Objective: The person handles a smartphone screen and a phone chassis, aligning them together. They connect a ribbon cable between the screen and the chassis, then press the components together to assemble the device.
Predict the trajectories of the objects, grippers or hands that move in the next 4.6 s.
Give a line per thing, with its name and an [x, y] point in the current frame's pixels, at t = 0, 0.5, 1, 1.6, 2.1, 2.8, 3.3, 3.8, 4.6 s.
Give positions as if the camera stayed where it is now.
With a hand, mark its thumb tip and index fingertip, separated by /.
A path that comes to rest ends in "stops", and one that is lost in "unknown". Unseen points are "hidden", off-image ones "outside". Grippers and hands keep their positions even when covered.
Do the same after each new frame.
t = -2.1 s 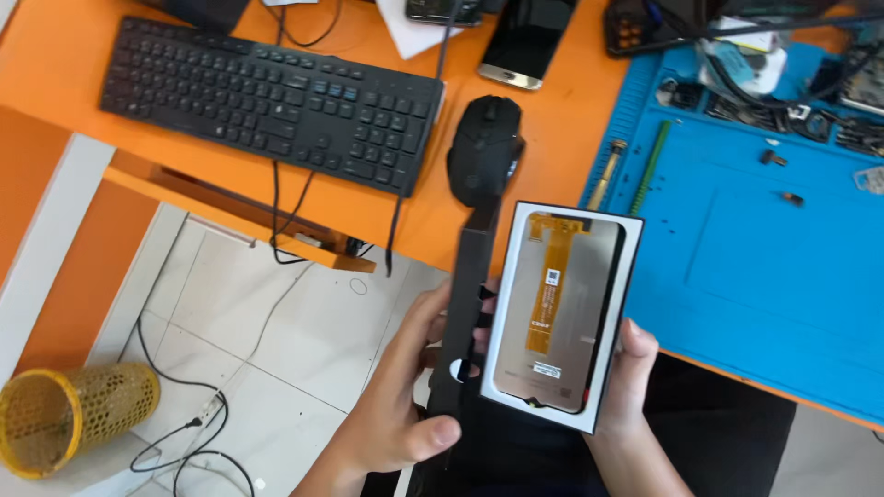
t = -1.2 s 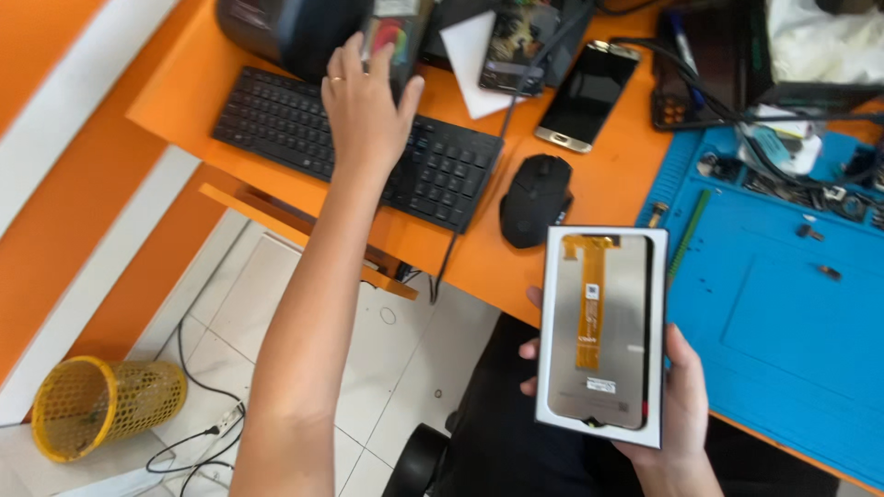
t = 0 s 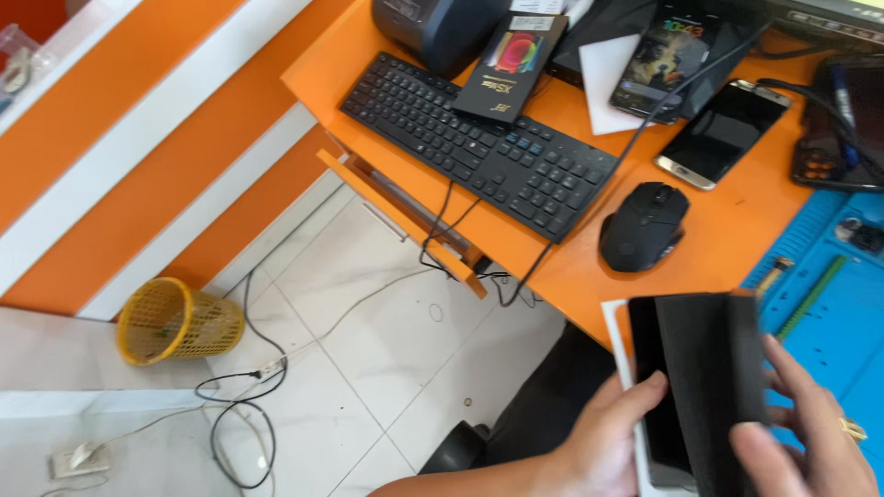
shallow cardboard box base: [711, 393] [820, 430] [795, 424] [826, 357] stops
black foam sheet: [698, 387] [834, 332] [768, 326] [750, 315] stops
white foam frame insert: [649, 400] [684, 367] [702, 358] [757, 379] outside outside outside outside [797, 329]
replacement phone screen with orange ribbon cable: [663, 387] [674, 358] [685, 351] [760, 371] outside outside outside outside outside
left hand: [667, 387]/[688, 373] [676, 379]/[701, 333] [682, 369]/[702, 332] [735, 370]/[760, 330] outside outside outside outside [780, 308]/[775, 282]
right hand: [743, 433]/[772, 349] outside/[837, 404] [842, 437]/[805, 399] [840, 404]/outside outside outside outside outside outside

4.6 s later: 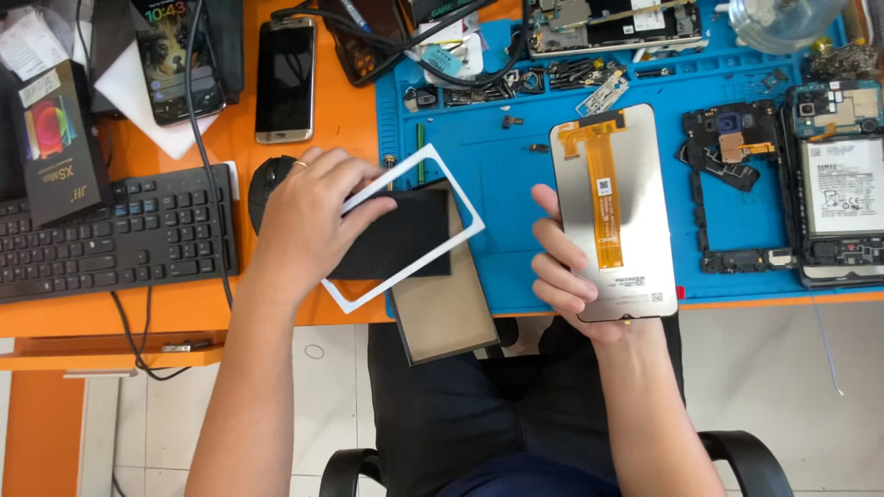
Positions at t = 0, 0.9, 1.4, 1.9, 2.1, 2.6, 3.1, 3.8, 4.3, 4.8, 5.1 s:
shallow cardboard box base: [435, 276] [426, 292] outside [10, 100] outside hidden hidden hidden hidden hidden hidden
black foam sheet: [391, 235] [428, 270] [54, 137] [85, 136] [78, 142] stops
white foam frame insert: [391, 228] [475, 281] [30, 128] [68, 111] [66, 137] stops
replacement phone screen with orange ribbon cable: [613, 214] hidden hidden hidden [586, 238] [471, 312] [602, 271] [448, 245] [423, 268] [396, 233] [384, 229]
black phone chassis with battery: [838, 186] [838, 186] [838, 186] [838, 186] [838, 186] [838, 186] [838, 186] [838, 186] [835, 191] [722, 212] [645, 226]
left hand: [393, 209]/[378, 192] [453, 222]/[470, 238] outside [30, 100]/outside [115, 170]/[127, 158] [444, 306]/[437, 272] [568, 381]/[552, 292] [429, 297]/[422, 263] [402, 316]/[400, 285] [356, 276]/[398, 227] [373, 302]/[390, 239]

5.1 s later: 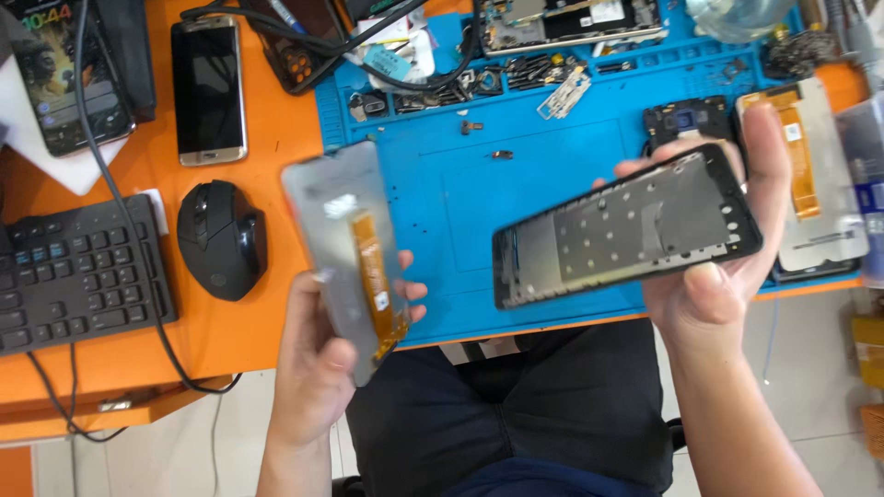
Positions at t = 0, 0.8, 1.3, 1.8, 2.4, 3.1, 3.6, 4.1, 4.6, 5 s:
replacement phone screen with orange ribbon cable: [348, 260] [477, 245] [475, 231] [476, 228] [476, 229] [471, 219] [310, 192] [365, 206] [396, 225] [394, 227]
black phone chassis with battery: [626, 228] [658, 205] [657, 185] [660, 185] [663, 183] [632, 197] [590, 204] [515, 264] [488, 293] [488, 293]
left hand: [342, 352]/[356, 267] [455, 341]/[425, 243] [447, 330]/[418, 226] [449, 327]/[416, 219] [446, 327]/[412, 214] [461, 326]/[438, 232] [324, 284]/[339, 200] [365, 279]/[379, 211] [390, 314]/[393, 242] [409, 310]/[386, 240]
right hand: [699, 272]/[756, 120] [735, 241]/[749, 112] [712, 235]/[728, 86] [714, 238]/[730, 85] [711, 237]/[734, 83] [677, 271]/[694, 112] [562, 257]/[566, 157] [476, 283]/[466, 243] [453, 302]/[457, 290] [458, 322]/[468, 306]

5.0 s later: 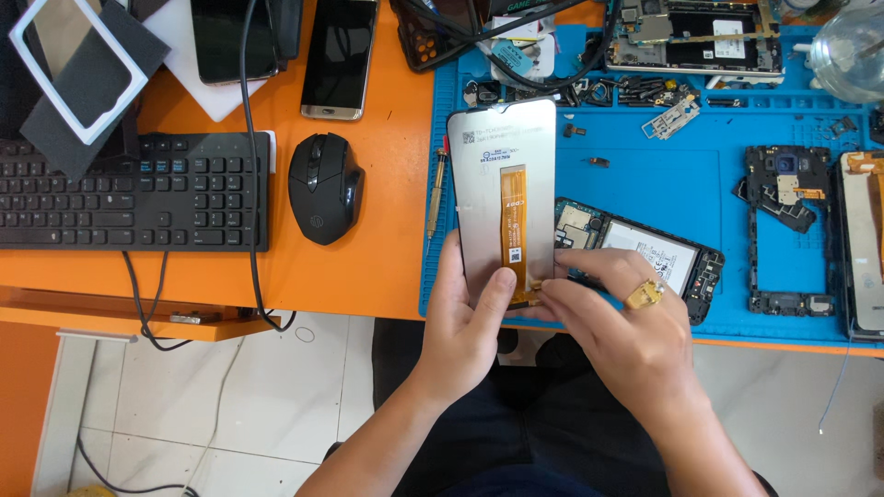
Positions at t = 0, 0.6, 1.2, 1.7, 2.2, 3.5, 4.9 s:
replacement phone screen with orange ribbon cable: [503, 204] [532, 219] [540, 220] [537, 203] [495, 198] [594, 236] [596, 226]
black phone chassis with battery: [635, 258] [635, 258] [635, 258] [635, 258] [630, 253] [799, 206] [725, 227]
left hand: [509, 280]/[491, 216] [491, 284]/[507, 221] [514, 287]/[517, 228] [491, 288]/[526, 238] [463, 292]/[484, 211] [552, 318]/[516, 213] [562, 324]/[532, 207]
right hand: [540, 305]/[554, 292] [586, 292]/[575, 254] [561, 289]/[606, 222] [604, 275]/[597, 231] [599, 294]/[607, 206] [816, 262]/[802, 151] [707, 271]/[742, 174]

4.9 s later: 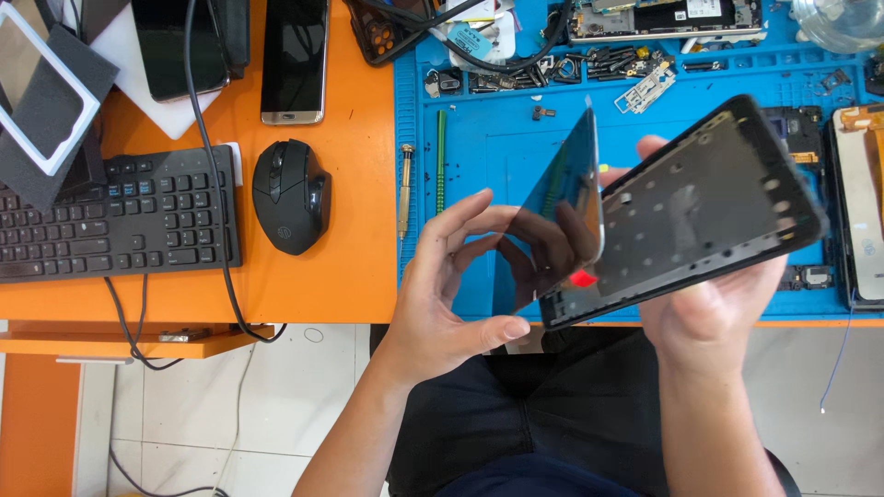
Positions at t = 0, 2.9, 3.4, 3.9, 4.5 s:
replacement phone screen with orange ribbon cable: [552, 221] hidden [783, 293] [666, 402] [630, 390]
black phone chassis with battery: [677, 218] hidden hidden [767, 463] [644, 425]
left hand: [522, 328]/[488, 205] outside unknown

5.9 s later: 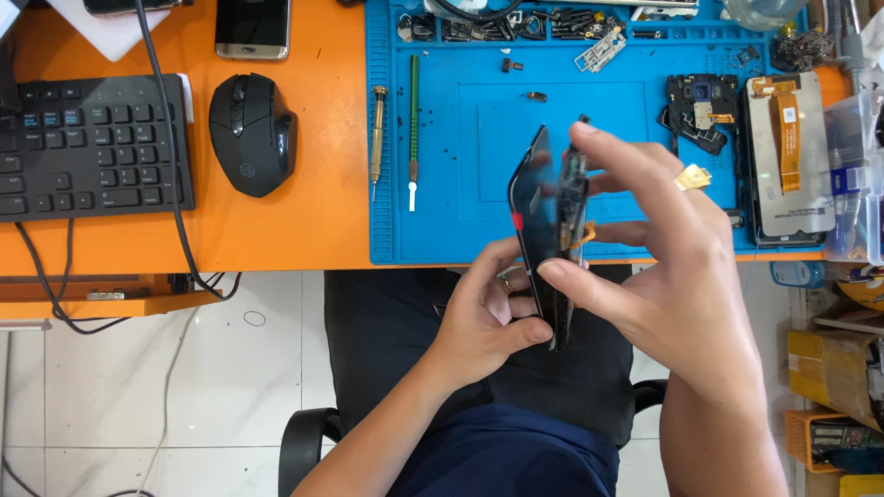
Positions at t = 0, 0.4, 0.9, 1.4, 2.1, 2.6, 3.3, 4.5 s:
replacement phone screen with orange ribbon cable: [536, 235] [512, 215] [620, 282] [615, 264] [651, 222] [700, 284] [589, 278] [584, 301]
black phone chassis with battery: [570, 232] [654, 229] [700, 269] [674, 258] [664, 231] [700, 288] [590, 271] [584, 293]
left hand: [543, 338]/[544, 248] [529, 344]/[512, 234] [557, 385]/[531, 247] [558, 378]/[526, 233] [583, 346]/[555, 231] [565, 316]/[562, 309] [486, 321]/[474, 321] [486, 350]/[475, 346]
right hand: [543, 263]/[580, 141] [650, 309]/[743, 137] [741, 269]/[675, 221] [638, 376]/[773, 196] [649, 305]/[743, 145] [804, 384]/[759, 196] [708, 292]/[678, 223] [691, 277]/[651, 256]

